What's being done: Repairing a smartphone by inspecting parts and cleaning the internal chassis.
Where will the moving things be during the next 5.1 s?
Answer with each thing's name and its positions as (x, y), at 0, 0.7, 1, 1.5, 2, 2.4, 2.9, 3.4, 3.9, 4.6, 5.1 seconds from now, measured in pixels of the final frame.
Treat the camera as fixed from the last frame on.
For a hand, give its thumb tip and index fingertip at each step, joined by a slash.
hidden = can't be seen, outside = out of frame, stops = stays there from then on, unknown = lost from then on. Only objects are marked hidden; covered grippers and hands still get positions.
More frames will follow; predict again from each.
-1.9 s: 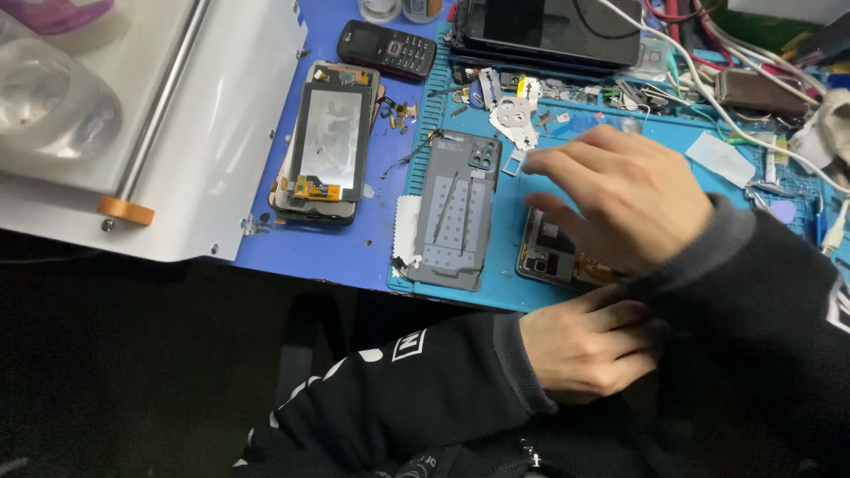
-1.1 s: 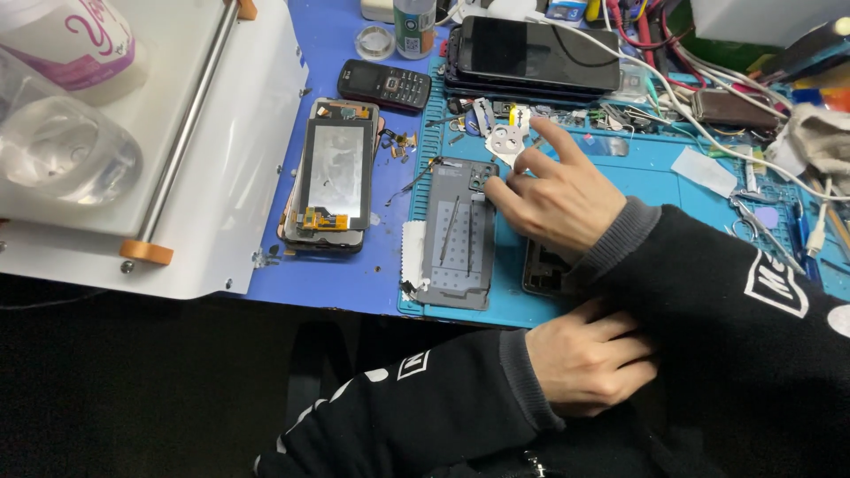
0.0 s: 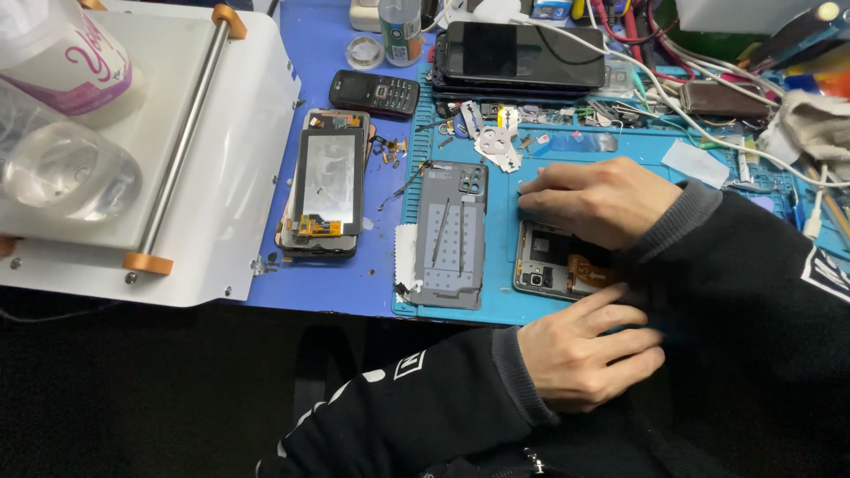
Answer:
opened smartphone with orange flex cable: (574, 267) (574, 267) (574, 267) (574, 267) (574, 267) (602, 290) (605, 307) (572, 312) (571, 312) (585, 300) (584, 304)
small SIM card tray: hidden (677, 326) (689, 317) (667, 288) (693, 279) (706, 283) (654, 282) (558, 302) (562, 302) (572, 289) (579, 287)
left hand: (632, 374)/(658, 350) (650, 341)/(664, 323) (643, 345)/(673, 324) (644, 321)/(669, 303) (573, 323)/(543, 228) (554, 328)/(550, 221) (547, 317)/(550, 294) (540, 323)/(544, 295) (542, 323)/(543, 296) (549, 310)/(554, 284) (552, 308)/(556, 283)
right hand: (555, 221)/(522, 200) (686, 326)/(681, 298) (680, 327)/(670, 291) (671, 298)/(661, 270) (711, 269)/(735, 254) (728, 278)/(747, 257) (694, 294)/(707, 281) (591, 297)/(587, 279) (591, 297)/(593, 281) (577, 301)/(592, 279) (578, 296)/(599, 281)

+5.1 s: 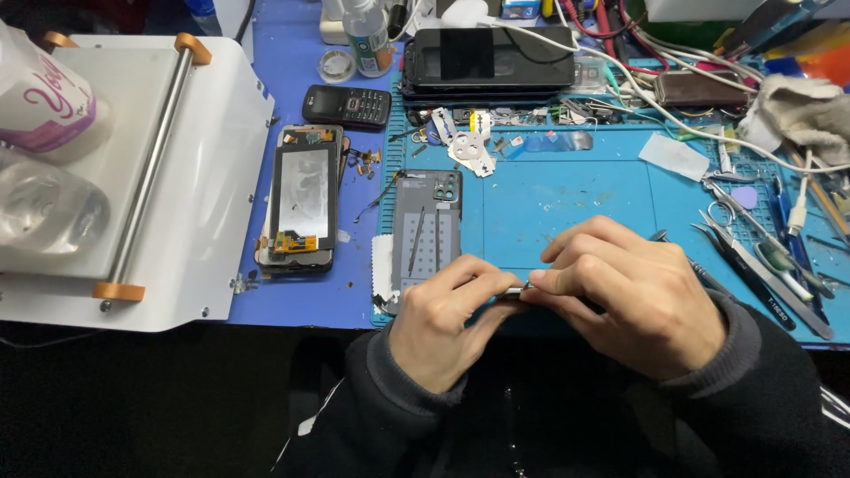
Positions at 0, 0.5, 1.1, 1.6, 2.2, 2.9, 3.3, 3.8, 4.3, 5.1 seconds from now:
opened smartphone with orange flex cable: (545, 300) (531, 297) (543, 287) (528, 280) (561, 272) (544, 275) (553, 275) (560, 276) (540, 281) (496, 284)
small SIM card tray: (527, 285) (521, 283) (515, 275) (543, 237) (561, 215) (557, 217) (553, 228) (564, 254) (552, 246) (516, 268)
left hand: (513, 305)/(514, 280) (512, 304)/(515, 279) (509, 302)/(509, 271) (519, 303)/(518, 251) (513, 300)/(543, 249) (509, 292)/(537, 242) (504, 295)/(540, 240) (504, 290)/(547, 252) (518, 291)/(510, 259) (515, 296)/(478, 253)
right hand: (533, 294)/(549, 278) (541, 291)/(534, 277) (533, 286)/(534, 268) (549, 240)/(570, 219) (559, 238)/(557, 196) (564, 227)/(558, 203) (576, 248)/(559, 213) (576, 255)/(565, 227) (571, 246)/(562, 231) (528, 261)/(543, 253)

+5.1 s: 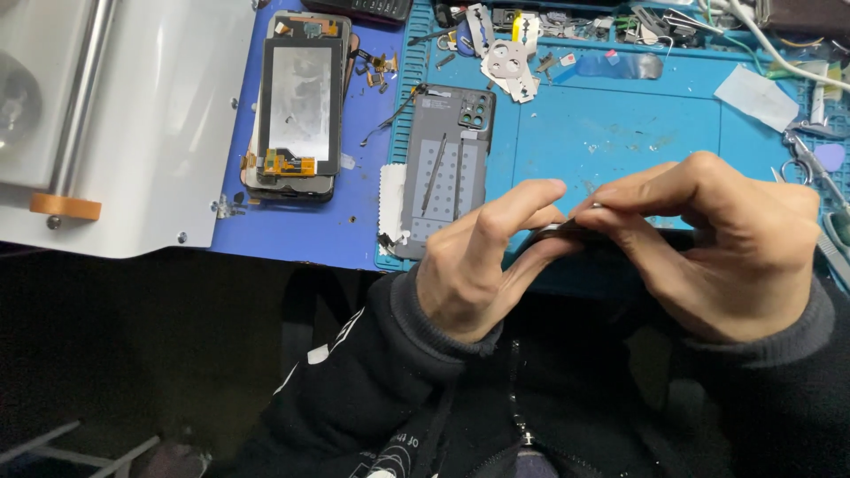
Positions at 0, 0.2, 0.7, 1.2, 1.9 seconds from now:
opened smartphone with orange flex cable: (591, 238) (589, 235) (592, 232) (601, 237) (631, 219)
left hand: (568, 244)/(544, 189) (565, 244)/(543, 190) (558, 235)/(546, 187) (562, 224)/(570, 187) (567, 218)/(575, 195)
right hand: (601, 205)/(628, 197) (596, 206)/(622, 195) (581, 211)/(599, 194) (583, 241)/(587, 206) (604, 242)/(597, 202)

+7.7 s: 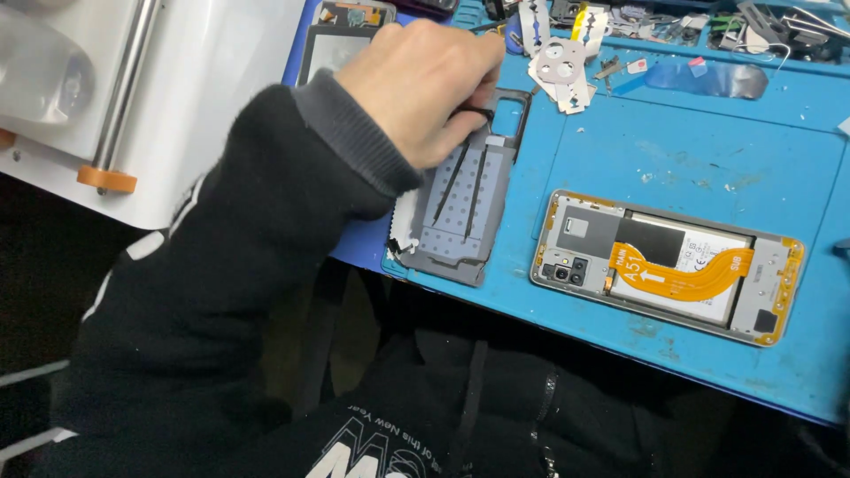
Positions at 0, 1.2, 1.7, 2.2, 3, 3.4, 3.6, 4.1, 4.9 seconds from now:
black camera lens cover: (478, 112) (505, 42) hidden hidden (460, 159) (685, 257) (706, 273) (687, 264) (616, 260)
left hand: (480, 123)/(473, 95) (505, 60)/outside (493, 75)/(479, 56) (506, 74)/(482, 57) (468, 113)/(449, 86) (703, 207)/(675, 223) (729, 228)/(697, 239) (704, 228)/(674, 237) (614, 220)/(603, 237)

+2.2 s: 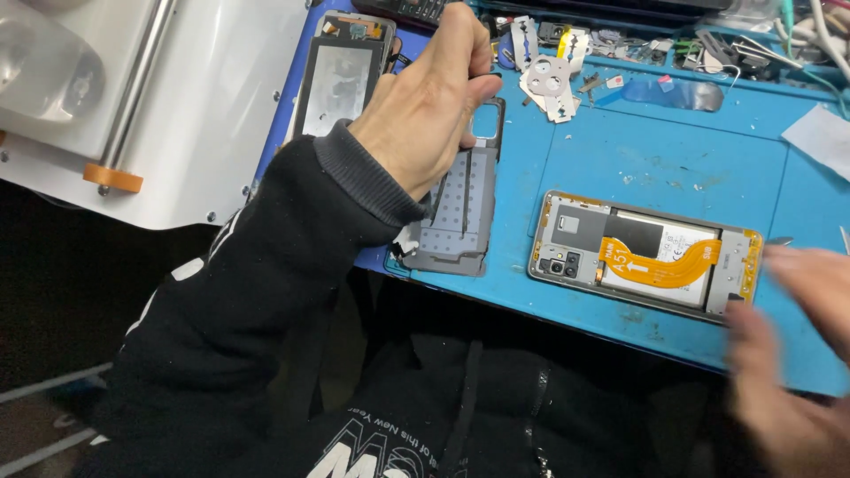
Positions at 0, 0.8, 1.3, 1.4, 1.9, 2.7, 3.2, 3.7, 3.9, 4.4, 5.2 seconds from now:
black camera lens cover: hidden (466, 152) (665, 240) (683, 255) (667, 247) (604, 246) (653, 281) (667, 280) (656, 291) (646, 290) (639, 286)
left hand: (494, 81)/(472, 64) (474, 110)/(455, 85) (679, 194)/(654, 211) (702, 212)/(674, 226) (681, 213)/(653, 225) (602, 209)/(590, 227) (668, 247)/(638, 246) (660, 288)/(634, 254) (638, 334)/(639, 228) (629, 308)/(655, 239) (622, 322)/(673, 239)

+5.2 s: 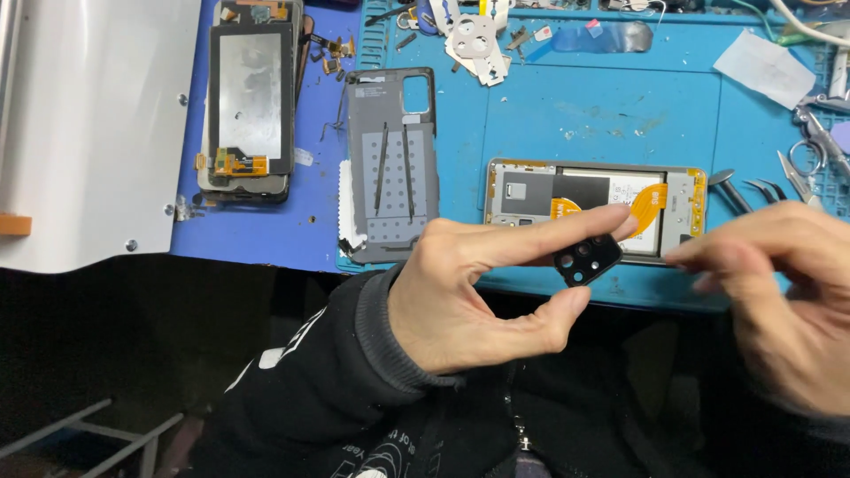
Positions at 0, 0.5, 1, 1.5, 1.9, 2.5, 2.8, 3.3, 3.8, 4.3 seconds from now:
black camera lens cover: (587, 258) (655, 305) (637, 247) (640, 266) (653, 277) (634, 266) (627, 259) (630, 266) (630, 255) (627, 254)
left hand: (575, 297)/(617, 204) (637, 330)/(705, 250) (639, 287)/(648, 227) (636, 293)/(659, 240) (645, 304)/(673, 256) (631, 296)/(665, 233) (622, 284)/(638, 225) (620, 290)/(647, 226) (622, 282)/(646, 190) (610, 271)/(637, 222)
right hand: (745, 236)/(715, 253) (695, 288)/(681, 294) (681, 274)/(685, 283) (840, 280)/(801, 278) (806, 291)/(791, 279) (669, 247)/(675, 248) (676, 230)/(695, 239) (785, 248)/(789, 272) (674, 261)/(675, 248) (658, 270)/(666, 251)

